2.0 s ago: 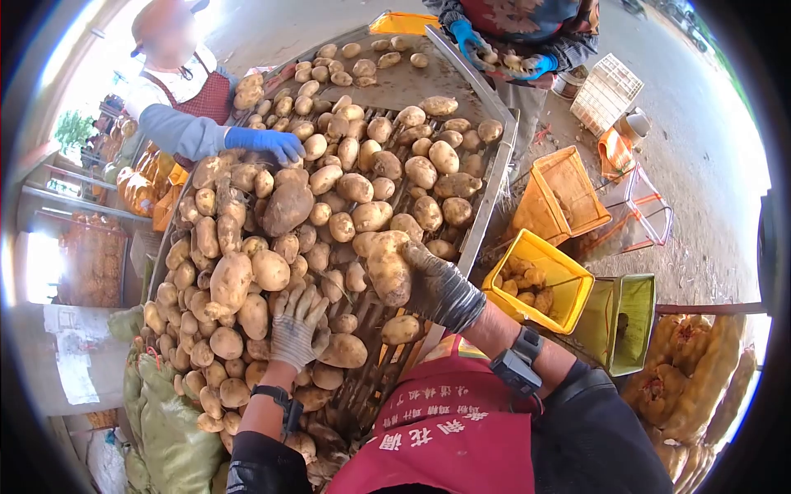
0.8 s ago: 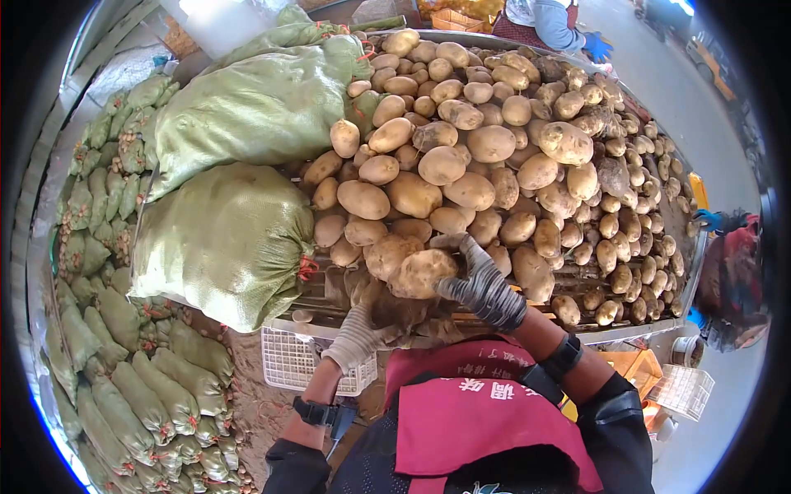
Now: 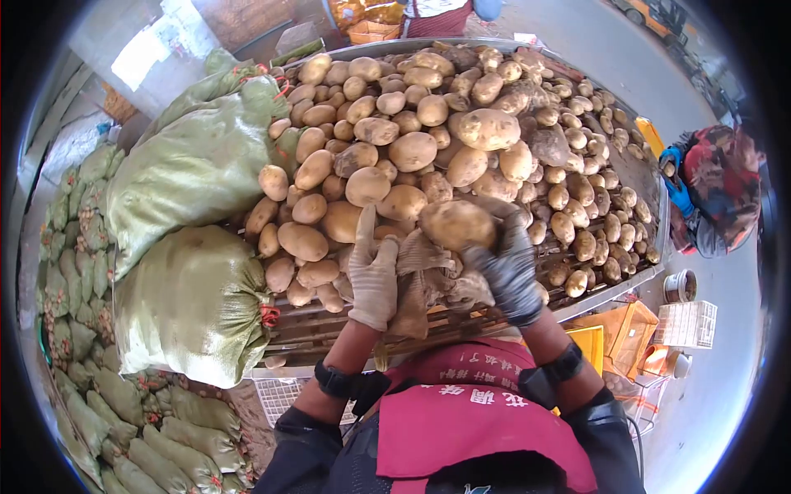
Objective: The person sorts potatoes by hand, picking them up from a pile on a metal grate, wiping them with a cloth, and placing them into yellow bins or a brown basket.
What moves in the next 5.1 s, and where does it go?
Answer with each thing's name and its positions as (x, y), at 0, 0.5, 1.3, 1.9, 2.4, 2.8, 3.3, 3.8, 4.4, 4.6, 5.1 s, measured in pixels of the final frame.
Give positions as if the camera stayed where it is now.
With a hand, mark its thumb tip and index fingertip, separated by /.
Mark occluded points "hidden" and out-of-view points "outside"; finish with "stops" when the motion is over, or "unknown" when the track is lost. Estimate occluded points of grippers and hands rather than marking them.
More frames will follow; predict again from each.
brown wiping cloth: (426, 278) (419, 330) (447, 309) (423, 296) (441, 297) (443, 302) (464, 301) (467, 297) (446, 316) (439, 319) (452, 300)
large mottled potato: (457, 226) (435, 281) (533, 293) (483, 257) (573, 299) hidden hidden hidden hidden hidden hidden
long brown potato: (486, 265) (486, 265) (486, 265) (486, 265) (486, 265) (486, 265) (478, 260) (487, 265) (492, 290) (483, 286) (603, 358)
left hand: (397, 245)/(378, 210) (408, 291)/(402, 262) (476, 297)/(473, 252) (450, 232)/(458, 202) (450, 235)/(457, 203) (470, 247)/(479, 212) (468, 251)/(475, 220) (465, 251)/(477, 217) (468, 254)/(479, 222) (470, 249)/(472, 220) (464, 249)/(469, 221)
right hand: (465, 247)/(481, 207) (428, 310)/(429, 275) (561, 278)/(532, 265) (478, 276)/(482, 244) (584, 317)/(584, 291) (607, 358)/(613, 354) (509, 286)/(496, 268) (498, 281)/(501, 250) (524, 288)/(503, 273) (501, 289)/(502, 272) (614, 362)/(613, 356)

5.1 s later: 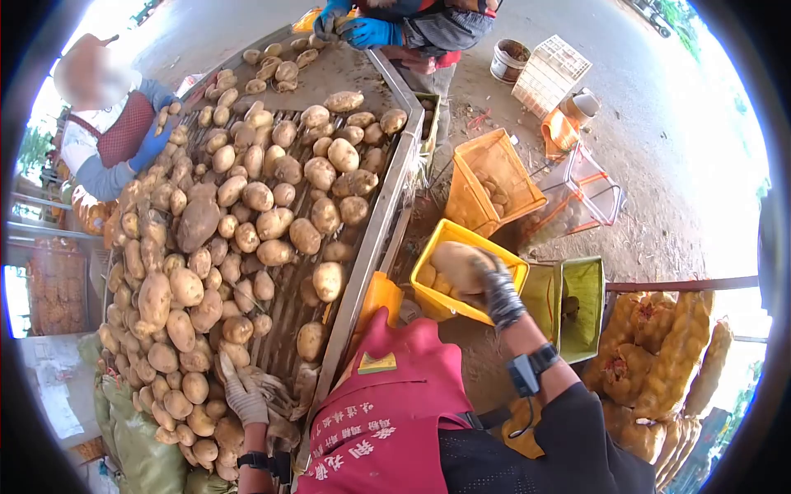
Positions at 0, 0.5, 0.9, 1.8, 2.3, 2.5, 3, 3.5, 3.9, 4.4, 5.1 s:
brown wiping cloth: (277, 401) (264, 414) stops
pale oval potato: (274, 222) (274, 222) (273, 225) (395, 250) hidden hidden hidden hidden hidden hidden hidden
oblong tan potato: (257, 196) (257, 196) (257, 196) (257, 196) (257, 196) (257, 196) (246, 211) (307, 292) (483, 271) hidden hidden
large dark muddy potato: (198, 221) (198, 221) (198, 221) (198, 221) (198, 221) (198, 221) (198, 221) (198, 221) (198, 221) (198, 221) (225, 251)
left hand: (241, 371)/(223, 352) (209, 337)/(200, 308) (212, 338)/(215, 314) (207, 333)/(204, 305) (211, 331)/(210, 309) (210, 332)/(213, 310) (209, 332)/(210, 320) (203, 326)/(205, 308) (203, 327)/(205, 308) (205, 325)/(202, 318) (206, 327)/(208, 312)
right hand: (467, 266)/(468, 251) (431, 211)/(427, 202) (273, 232)/(259, 213) (402, 218)/(374, 221) (402, 230)/(404, 215) (275, 212)/(271, 187) (235, 193)/(238, 195) (315, 273)/(297, 255) (502, 239)/(499, 233) (265, 235)/(257, 221) (229, 282)/(226, 224)

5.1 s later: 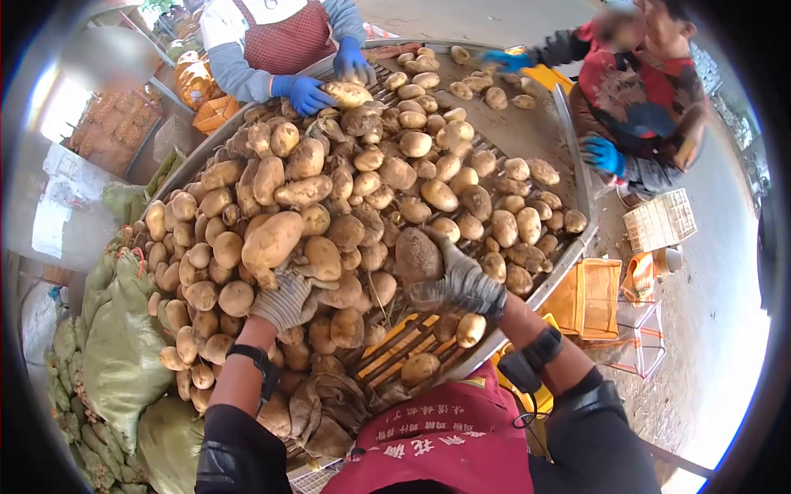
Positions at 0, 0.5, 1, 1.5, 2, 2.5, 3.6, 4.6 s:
brown wiping cloth: (328, 411) (328, 411) (326, 434) (333, 405) (333, 411) (331, 415) (319, 390) (327, 394)
large dark muddy potato: (419, 259) (477, 381) (302, 408) (307, 425) (337, 412) (372, 395) (280, 338) (316, 386)
left hand: (311, 298)/(321, 283) (311, 326)/(307, 301) (334, 442)/(301, 423) (316, 433)/(286, 410) (308, 436)/(285, 419) (308, 436)/(286, 418) (302, 373)/(266, 352) (304, 373)/(274, 354)
right hand: (409, 293)/(420, 225) (537, 389)/(450, 351) (311, 423)/(297, 392) (321, 442)/(295, 424) (382, 399)/(359, 382) (393, 374)/(351, 375) (266, 350)/(294, 317) (339, 371)/(305, 358)

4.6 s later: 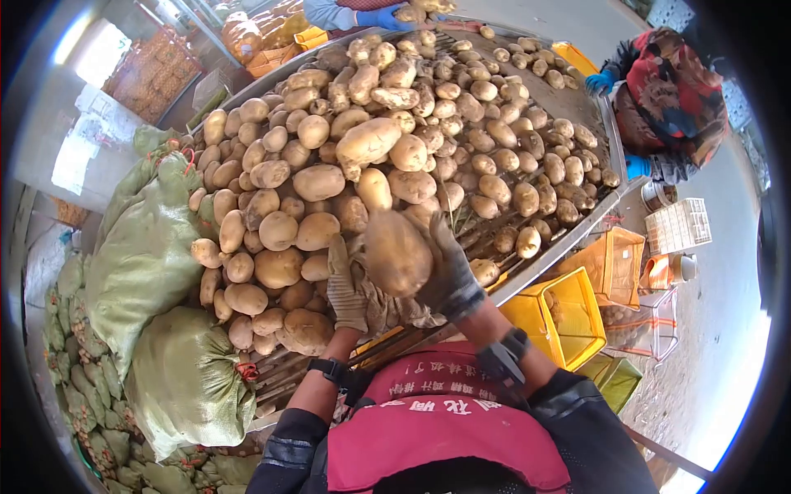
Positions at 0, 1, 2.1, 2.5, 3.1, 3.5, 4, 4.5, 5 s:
large dark muddy potato: (397, 252) (438, 281) (393, 244) (398, 277) (477, 270) (465, 279) (398, 283) (493, 289) (566, 284)
left hand: (366, 264)/(338, 238) (370, 265)/(345, 232) (367, 264)/(338, 234) (357, 261)/(342, 238) (381, 268)/(344, 239) (378, 271)/(343, 239) (364, 275)/(343, 250) (365, 270)/(351, 245) (385, 270)/(372, 243)
right hand: (436, 221)/(390, 221) (437, 305)/(421, 269) (388, 272)/(399, 225) (399, 302)/(394, 257) (521, 252)/(456, 234) (505, 261)/(442, 260) (395, 317)/(403, 256) (505, 307)/(471, 269) (596, 274)/(556, 260)

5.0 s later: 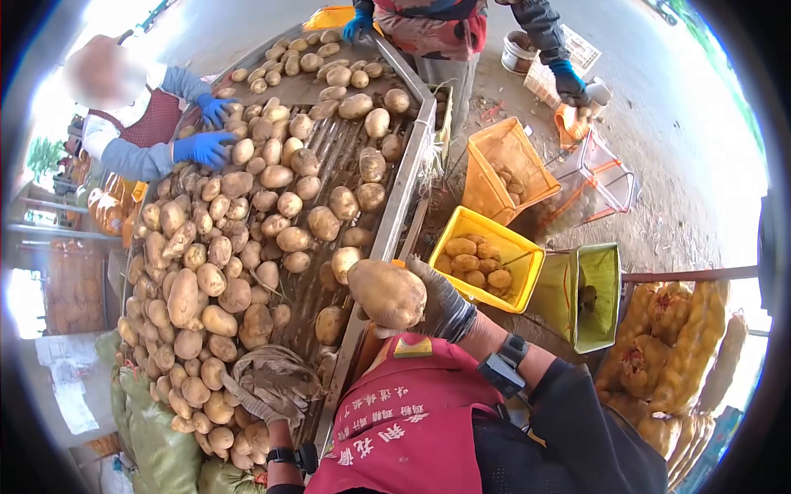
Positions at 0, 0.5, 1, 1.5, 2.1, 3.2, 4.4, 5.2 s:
large dark muddy potato: (387, 293) (446, 278) (505, 271) (467, 276) hidden hidden hidden hidden
large long knobby potato: (183, 298) (183, 298) (183, 298) (183, 298) (183, 298) (177, 258) hidden hidden
rounded tan potato: hidden hidden hidden hidden hidden hidden (212, 279) (273, 259)
left hand: (268, 368)/(249, 354) (269, 367)/(256, 355) (271, 367)/(270, 359) (235, 398)/(212, 386) (191, 334)/(168, 321) (198, 314)/(168, 297) (190, 315)/(169, 297) (191, 316)/(171, 295)
right hand: (414, 256)/(366, 274) (472, 242)/(430, 256) (516, 252)/(502, 256) (471, 276)/(470, 259) (487, 202)/(482, 200) (178, 274)/(171, 234) (337, 228)/(329, 214) (259, 234)/(254, 240)

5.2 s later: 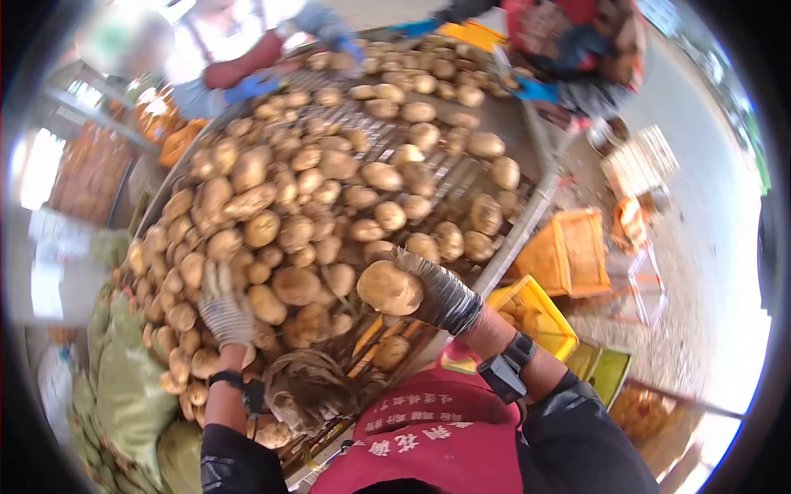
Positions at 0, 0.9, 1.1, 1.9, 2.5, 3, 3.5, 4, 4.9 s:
brown wiping cloth: (307, 389) (307, 389) (307, 389) (307, 389) (307, 389) (292, 399) (301, 384) (308, 389) (326, 395)
dirty brown oval potato: (309, 324) (309, 324) (309, 324) (404, 339) (354, 388) (256, 397) (289, 402) (447, 364) hidden
left hand: (235, 289)/(221, 259) (236, 291)/(220, 262) (236, 289)/(220, 260) (235, 290)/(222, 259) (235, 286)/(216, 263) (322, 417)/(271, 389) (318, 406)/(278, 381) (317, 406)/(300, 393) (311, 343)/(290, 317)
right hand: (401, 266)/(370, 257) (527, 291)/(522, 279) (377, 326)/(369, 303) (415, 311)/(384, 314) (361, 380)/(347, 359) (254, 409)/(250, 377) (305, 404)/(274, 391) (465, 346)/(434, 335) (508, 282)/(511, 267)

